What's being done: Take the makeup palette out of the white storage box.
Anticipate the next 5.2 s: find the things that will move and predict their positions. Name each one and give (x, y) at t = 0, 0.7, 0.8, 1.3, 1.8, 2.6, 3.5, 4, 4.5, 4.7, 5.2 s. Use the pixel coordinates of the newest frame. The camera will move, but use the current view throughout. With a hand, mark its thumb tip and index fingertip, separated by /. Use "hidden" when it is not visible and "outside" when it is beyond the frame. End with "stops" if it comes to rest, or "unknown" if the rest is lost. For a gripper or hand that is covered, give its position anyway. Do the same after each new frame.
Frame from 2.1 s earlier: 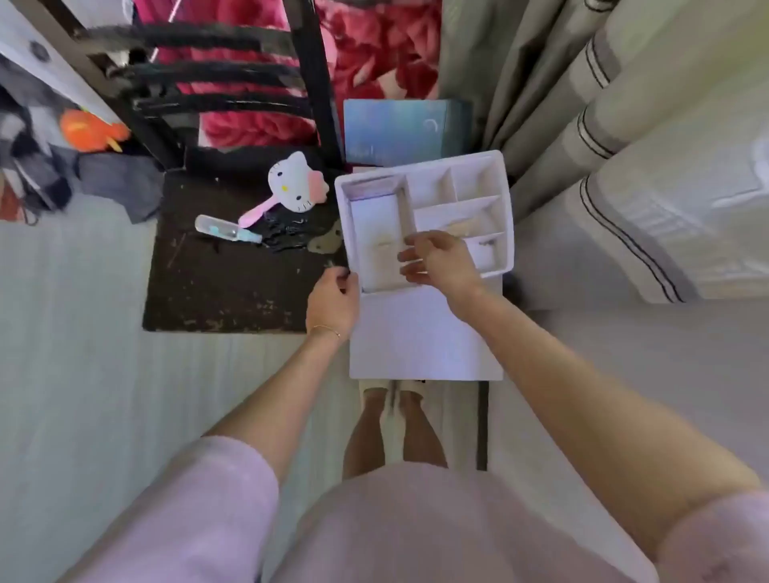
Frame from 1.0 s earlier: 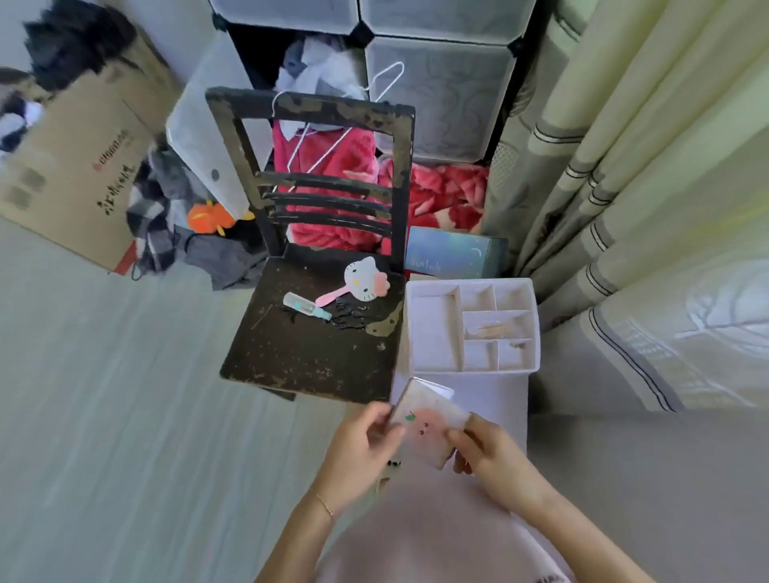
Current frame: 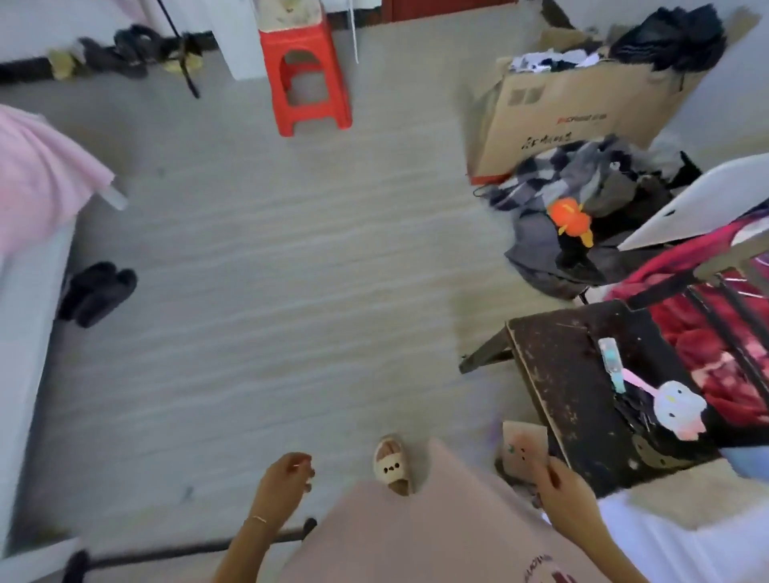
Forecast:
small pink-covered notepad: (524, 450) (387, 206) (366, 179) (280, 108) (228, 49) outside outside outside outside outside outside
left hand: (305, 460)/(312, 461) (244, 267)/(253, 267) (230, 242)/(239, 241) (171, 202)/(179, 203) (122, 110)/(130, 112) (115, 32)/(121, 33) outside outside outside outside outside
right hand: (532, 462)/(531, 480) (396, 221)/(397, 236) (374, 188)/(377, 209) (291, 123)/(296, 138) (241, 68)/(243, 80) outside outside outside outside outside outside

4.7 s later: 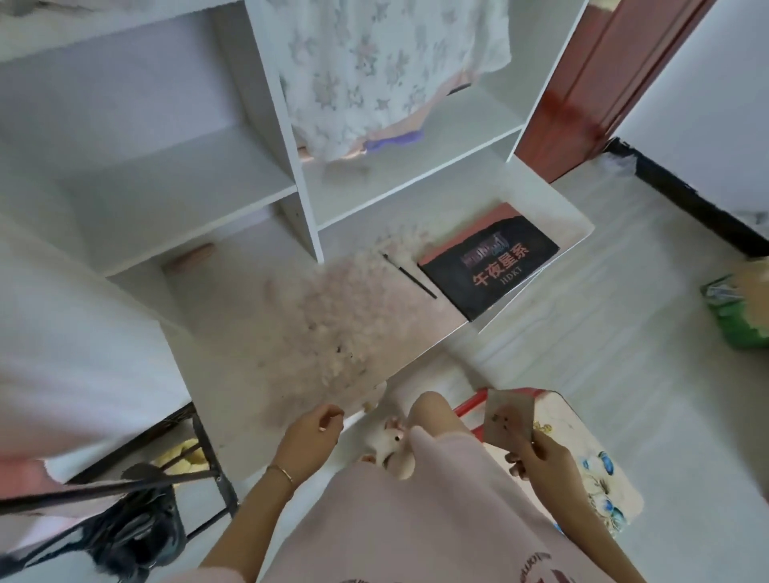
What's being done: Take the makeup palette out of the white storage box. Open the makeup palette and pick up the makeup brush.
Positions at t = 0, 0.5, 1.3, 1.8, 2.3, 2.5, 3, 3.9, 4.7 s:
small pink-covered notepad: (508, 420) (501, 324) (435, 247) (457, 272) (417, 292) (380, 304) (367, 295) (376, 297) (376, 297)
black eyeshadow palette: (489, 261) (489, 261) (489, 261) (489, 261) (489, 261) (489, 261) (501, 259) (517, 262) (507, 248)
left hand: (338, 416)/(349, 419) (371, 333)/(380, 327) (411, 244)/(421, 232) (444, 273)/(454, 265) (411, 304)/(406, 297) (372, 301)/(356, 296) (368, 289)/(342, 281) (484, 279)/(468, 265) (436, 215)/(437, 228)
right hand: (514, 433)/(509, 454) (515, 320)/(523, 343) (454, 213)/(442, 199) (478, 256)/(473, 253) (479, 298)/(476, 282) (481, 287)/(469, 277) (497, 301)/(473, 258) (512, 268)/(483, 248) (483, 216)/(474, 192)

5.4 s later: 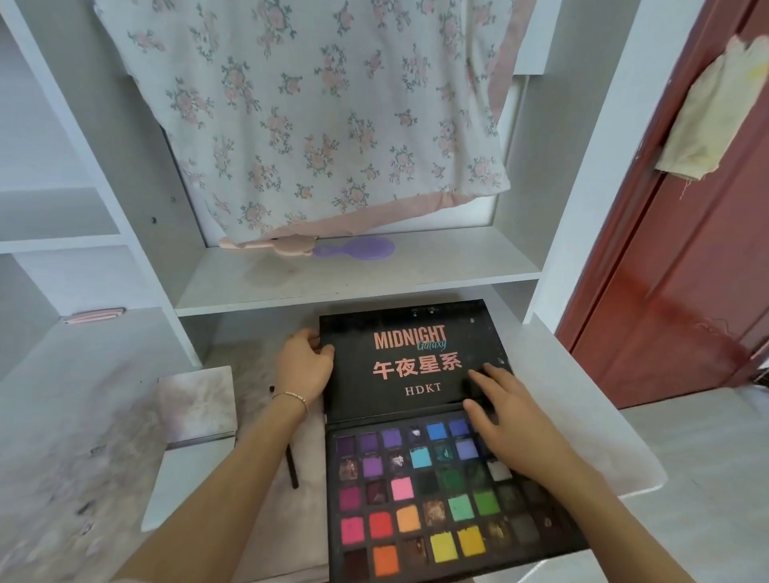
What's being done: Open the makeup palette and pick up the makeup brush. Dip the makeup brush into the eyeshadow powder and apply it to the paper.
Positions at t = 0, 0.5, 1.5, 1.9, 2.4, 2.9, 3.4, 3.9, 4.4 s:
small pink-covered notepad: (196, 442) (196, 442) (196, 442) (196, 442) (196, 442) (198, 440) (252, 436) (278, 437) (277, 438)
black eyeshadow palette: (430, 427) (418, 430) (392, 396) (400, 390) stops
thin black makeup brush: (290, 460) (290, 460) (290, 460) (290, 460) (257, 436) (316, 440) (427, 437) (430, 390) (356, 370)
left hand: (329, 342)/(318, 330) (361, 391)/(332, 364) (290, 397)/(295, 374) (158, 438)/(160, 432) (164, 452)/(165, 433) (180, 432)/(172, 416) (234, 419)/(224, 422) (254, 420)/(249, 420) (246, 422)/(250, 424)
right hand: (461, 393)/(466, 355) (472, 392)/(474, 362) (409, 369)/(402, 351) (264, 401)/(283, 396) (274, 407)/(288, 419) (341, 412)/(324, 396) (408, 416)/(402, 418) (413, 378)/(399, 386) (348, 369)/(342, 376)

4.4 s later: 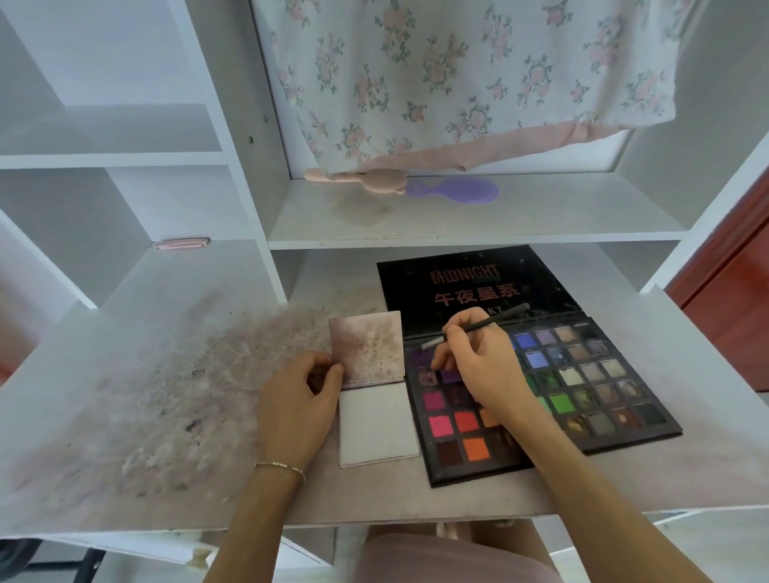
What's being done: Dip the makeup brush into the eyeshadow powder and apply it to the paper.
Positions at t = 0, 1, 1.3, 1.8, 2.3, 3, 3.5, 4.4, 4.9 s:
thin black makeup brush: (476, 326) (467, 329) (476, 326) (397, 355) (381, 366) (380, 368) (380, 366) (493, 320) (489, 323)
left hand: (337, 365)/(342, 367) (339, 361)/(345, 366) (338, 358)/(343, 357) (338, 351)/(343, 355) stops
right hand: (446, 323)/(441, 330) (439, 327)/(435, 340) (449, 323)/(442, 333) (369, 359)/(373, 365) (359, 370)/(361, 379) (357, 372)/(360, 379) (359, 370)/(360, 376) (472, 315)/(462, 329) (468, 320)/(459, 336)

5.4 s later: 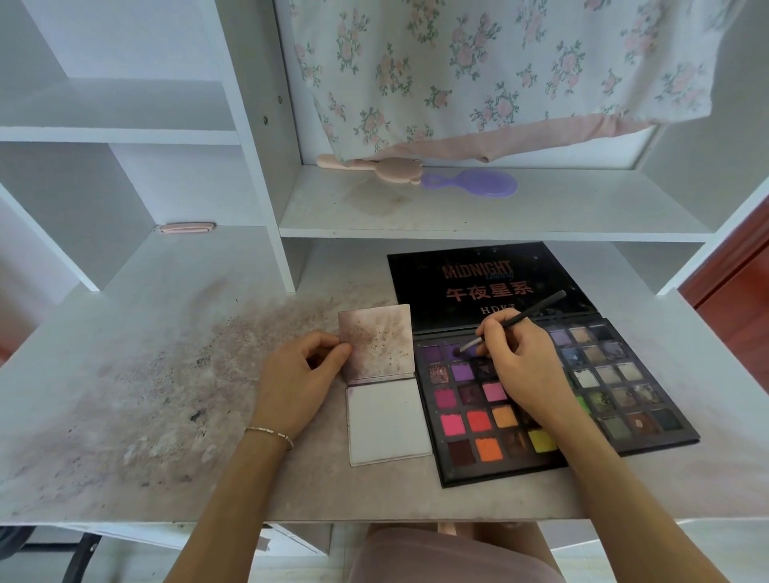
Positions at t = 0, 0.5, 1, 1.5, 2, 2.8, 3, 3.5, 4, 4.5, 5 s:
thin black makeup brush: (509, 322) (434, 345) (409, 357) (408, 360) (407, 357) (435, 343) (466, 331) (537, 317) (529, 321) (482, 328) (418, 357)
right hand: (483, 318)/(475, 333) (402, 345)/(398, 355) (379, 358)/(376, 366) (378, 360)/(375, 368) (377, 358)/(375, 365) (404, 340)/(396, 345) (439, 325)/(430, 330) (512, 319)/(500, 325) (504, 323)/(493, 330) (448, 331)/(440, 339) (389, 360)/(391, 366)

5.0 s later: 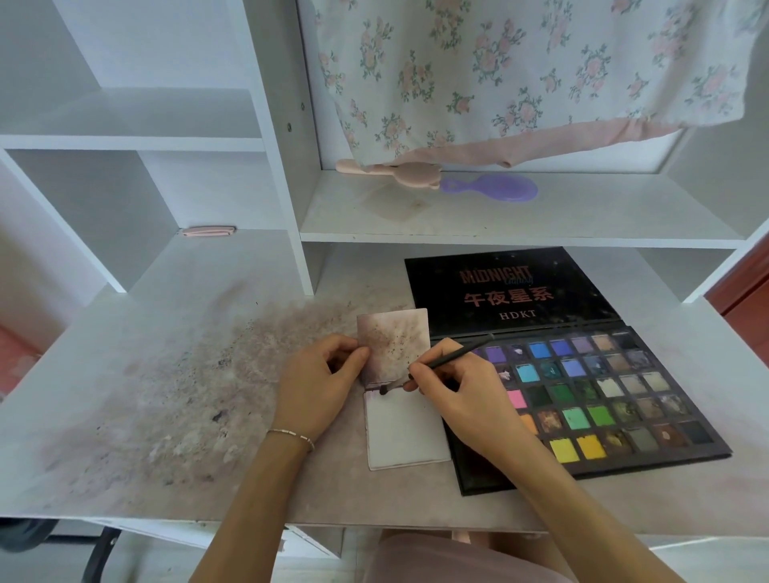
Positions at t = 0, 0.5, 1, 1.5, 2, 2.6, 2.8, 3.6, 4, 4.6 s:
thin black makeup brush: (437, 363) (436, 362) (435, 365) (435, 364) (438, 362) (551, 327) (584, 320) (568, 322) (574, 323) (453, 356)
right hand: (408, 365)/(410, 371) (408, 364)/(410, 369) (407, 367)/(409, 372) (407, 366)/(409, 373) (410, 363)/(408, 366) (523, 318)/(509, 324) (554, 313)/(535, 323) (543, 322)/(531, 335) (548, 322)/(536, 331) (422, 357)/(417, 366)

